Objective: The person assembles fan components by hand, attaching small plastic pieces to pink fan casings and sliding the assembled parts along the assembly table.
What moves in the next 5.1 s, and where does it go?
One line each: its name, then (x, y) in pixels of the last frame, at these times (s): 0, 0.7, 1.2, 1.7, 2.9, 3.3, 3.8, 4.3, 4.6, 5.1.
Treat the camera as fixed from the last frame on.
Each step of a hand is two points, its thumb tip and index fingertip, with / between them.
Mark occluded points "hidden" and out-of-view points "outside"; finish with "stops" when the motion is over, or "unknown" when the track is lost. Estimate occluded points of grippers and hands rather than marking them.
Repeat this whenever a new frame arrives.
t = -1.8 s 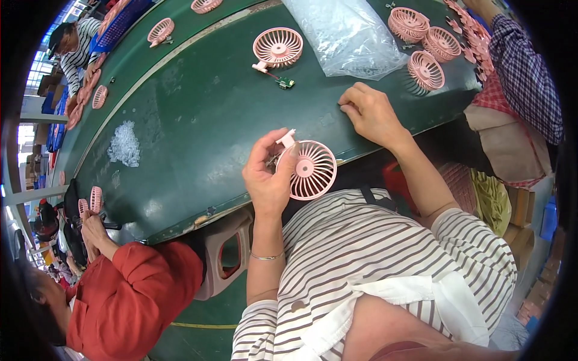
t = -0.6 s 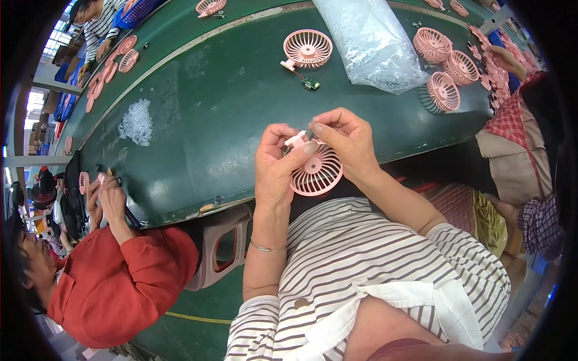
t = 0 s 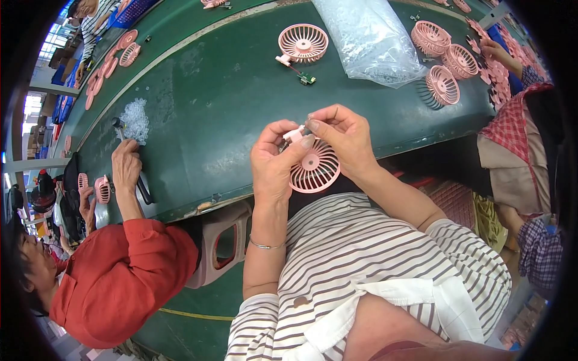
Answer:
pink fan casing: (312, 164) (315, 161) (315, 161) (315, 159) hidden hidden (431, 40) stops
pink fan casing: (303, 42) (303, 42) (303, 42) (303, 42) (284, 56) (301, 137) (304, 145) (308, 149) (307, 151) (315, 149)
left hand: (307, 139)/(296, 124) (309, 136)/(294, 124) (308, 136)/(289, 126) (307, 138)/(293, 122) (259, 50)/(253, 49) (276, 116)/(270, 107) (285, 125)/(275, 115) (294, 126)/(279, 113) (300, 127)/(284, 109) (308, 122)/(292, 112)
right hand: (313, 122)/(312, 117) (313, 121)/(312, 115) (311, 119)/(308, 117) (317, 139)/(302, 129) (448, 35)/(448, 35) (391, 81)/(392, 77) (395, 79)/(397, 74) (304, 115)/(305, 107) (313, 105)/(315, 98) (322, 104)/(325, 98)

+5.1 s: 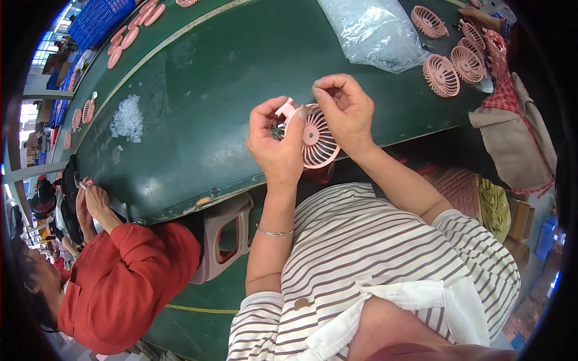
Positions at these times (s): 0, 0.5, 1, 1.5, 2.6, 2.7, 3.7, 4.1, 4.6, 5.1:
pink fan casing: (310, 136) (320, 151) (318, 146) (314, 146) (345, 125) (383, 101) (451, 33) stops
pink fan casing: hidden hidden (232, 20) (232, 20) (232, 20) (232, 20) (218, 35) (216, 41) (191, 55) (200, 55)
left hand: (302, 109)/(284, 100) (308, 127)/(295, 107) (307, 124)/(285, 111) (303, 128)/(283, 114) (335, 105)/(323, 73) (294, 71)/(266, 40) (197, 31)/(196, 34) (189, 46)/(184, 47) (157, 59)/(155, 67) (197, 54)/(211, 39)
right hand: (315, 90)/(318, 84) (314, 97)/(309, 92) (315, 99)/(310, 95) (316, 102)/(307, 103) (342, 96)/(332, 66) (387, 65)/(379, 48) (395, 70)/(395, 67) (400, 71)/(401, 69) (400, 73)/(399, 66) (394, 80)/(391, 73)

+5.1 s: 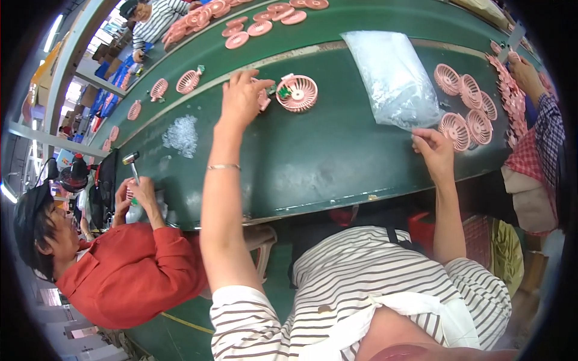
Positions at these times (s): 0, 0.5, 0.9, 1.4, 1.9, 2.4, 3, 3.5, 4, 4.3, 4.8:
pink fan casing: (258, 96) (272, 123) (325, 163) (334, 170) (343, 180) (357, 181) (451, 96) stops
pink fan casing: (296, 93) (296, 93) (296, 93) (296, 93) (296, 93) (296, 93) (309, 94) (345, 136) (349, 178) (347, 179) (345, 179)
left hand: (255, 93)/(268, 83) (244, 111)/(236, 114) (304, 161)/(291, 148) (321, 152)/(317, 137) (336, 158)/(326, 145) (344, 156)/(338, 144) (302, 74)/(295, 62) (330, 118)/(328, 103) (347, 158)/(337, 142) (341, 159)/(334, 147) (343, 158)/(332, 146)
right hand: (415, 138)/(414, 131) (403, 142)/(403, 138) (381, 138)/(380, 131) (363, 141)/(361, 137) (343, 142)/(343, 138) (377, 139)/(377, 133) (436, 151)/(438, 144) (391, 127)/(392, 119) (350, 143)/(350, 139) (347, 145)/(347, 140) (345, 144)/(345, 141)

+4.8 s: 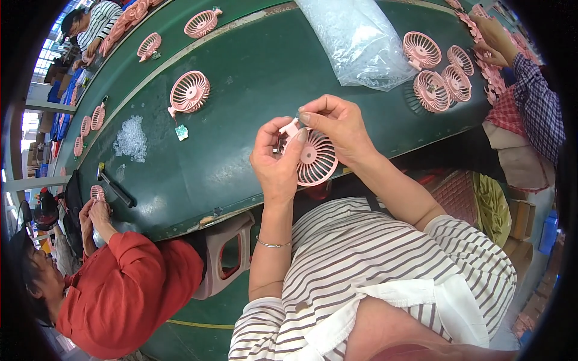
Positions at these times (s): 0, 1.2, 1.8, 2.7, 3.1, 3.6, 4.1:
right hand: (303, 116)/(302, 112) (303, 133)/(293, 122) (301, 134)/(292, 118) (303, 132)/(293, 115) (302, 131)/(290, 112) (305, 132)/(297, 117) (305, 134)/(298, 113)

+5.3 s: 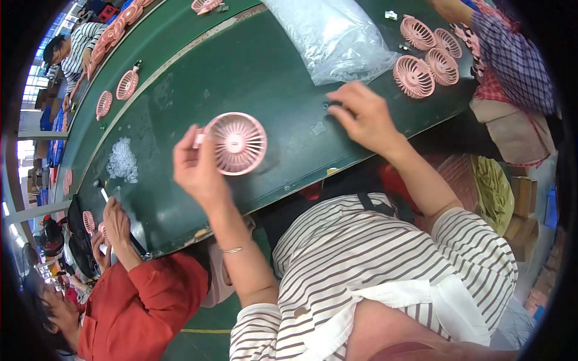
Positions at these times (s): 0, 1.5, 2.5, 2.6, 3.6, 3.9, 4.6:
pink fan casing: (235, 143) (297, 166) (329, 141) (337, 130) (409, 2) stops
pink fan casing: hidden hidden hidden hidden (199, 106) (242, 146) (261, 165)
left hand: (204, 132)/(192, 126) (286, 143)/(265, 143) (304, 127)/(294, 105) (300, 122)/(290, 98) (211, 101)/(206, 102) (226, 142)/(217, 131) (243, 147)/(228, 134)
right hand: (348, 97)/(349, 85) (281, 128)/(276, 128) (321, 110)/(314, 106) (337, 91)/(329, 89) (358, 86)/(360, 82) (361, 76)/(360, 72) (360, 78)/(359, 71)

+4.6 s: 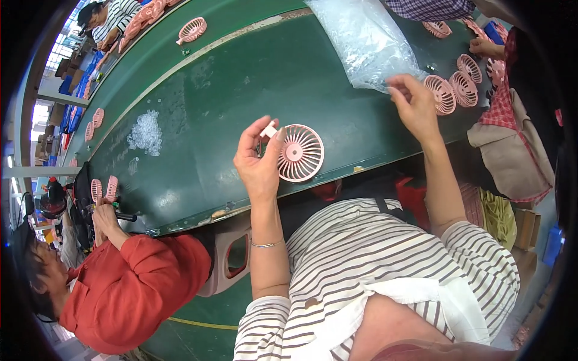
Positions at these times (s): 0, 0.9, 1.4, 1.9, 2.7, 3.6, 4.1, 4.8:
pink fan casing: (294, 153) (436, 44) stops
pink fan casing: hidden hidden (221, 21) (182, 75) (344, 166) (340, 168) (338, 167) (372, 159)
left hand: (280, 133)/(267, 119) (347, 14)/(345, 9) (207, 25)/(198, 34) (163, 65)/(155, 62) (331, 148)/(321, 130) (332, 151)/(316, 139) (324, 149)/(312, 131) (333, 121)/(328, 109)
right hand: (391, 89)/(391, 82) (373, 105)/(373, 101) (383, 120)/(382, 119) (375, 109)/(374, 106) (338, 127)/(335, 121) (336, 128)/(331, 126) (338, 148)/(325, 134) (369, 132)/(360, 125)

